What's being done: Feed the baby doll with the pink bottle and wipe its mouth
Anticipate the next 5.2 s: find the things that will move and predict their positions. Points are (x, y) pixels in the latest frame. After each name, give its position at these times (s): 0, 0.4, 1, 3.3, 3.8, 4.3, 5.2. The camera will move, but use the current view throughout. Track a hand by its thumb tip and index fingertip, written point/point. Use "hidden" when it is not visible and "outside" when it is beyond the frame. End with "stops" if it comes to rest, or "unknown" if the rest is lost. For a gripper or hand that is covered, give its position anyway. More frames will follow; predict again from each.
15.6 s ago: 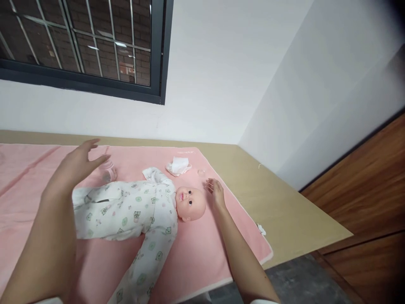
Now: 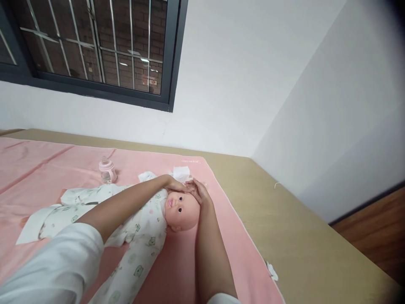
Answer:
white tissue: (181, 172) (181, 172) (187, 175) (144, 198) (161, 207) (162, 209) (166, 210)
right hand: (191, 177)/(189, 182) (191, 177)/(188, 179) (195, 171)/(195, 170) unknown

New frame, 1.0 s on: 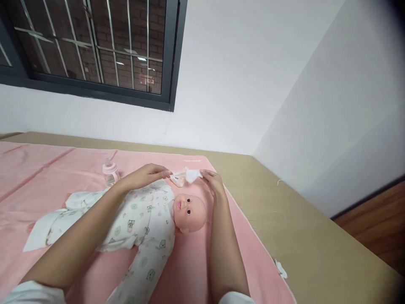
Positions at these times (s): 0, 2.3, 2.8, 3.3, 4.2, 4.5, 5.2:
white tissue: (192, 176) (154, 202) (169, 210) (169, 211) (174, 213) (174, 212) (175, 208)
left hand: (171, 172)/(173, 177) (163, 194)/(161, 201) (173, 201)/(169, 206) (168, 202)/(167, 206) (173, 206)/(168, 211) (171, 201)/(166, 207) (164, 197)/(171, 205)

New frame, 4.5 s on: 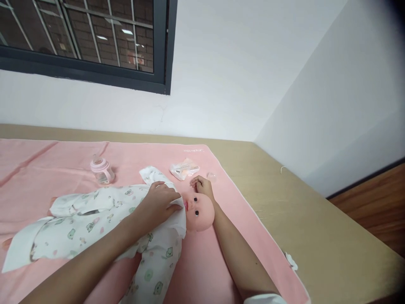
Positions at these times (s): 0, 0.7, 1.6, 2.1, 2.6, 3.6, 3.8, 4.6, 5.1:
white tissue: (179, 215) (180, 209) (181, 210) (182, 218) (181, 214) (180, 206) (180, 205) (180, 209) (178, 210)
left hand: (175, 202)/(170, 209) (166, 197)/(175, 206) (165, 203)/(173, 210) (174, 209)/(168, 213) unknown

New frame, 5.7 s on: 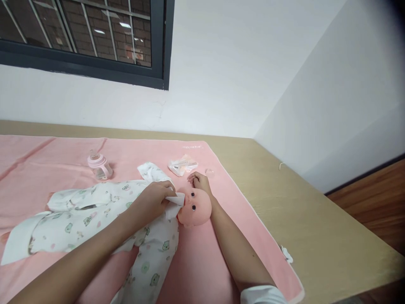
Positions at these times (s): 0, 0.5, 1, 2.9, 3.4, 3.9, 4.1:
white tissue: (175, 204) (175, 198) (176, 205) (184, 166) (181, 155) (185, 162) (185, 162)
left hand: (163, 201)/(173, 210) (161, 193)/(172, 202) (162, 196)/(184, 199) (79, 152)/(79, 146) (97, 170)/(96, 155) unknown
right hand: (195, 180)/(189, 179) (195, 181)/(189, 180) (195, 181)/(189, 180) (184, 154)/(188, 153) (189, 152)/(186, 148) (208, 164)/(207, 158) (207, 173)/(216, 164)

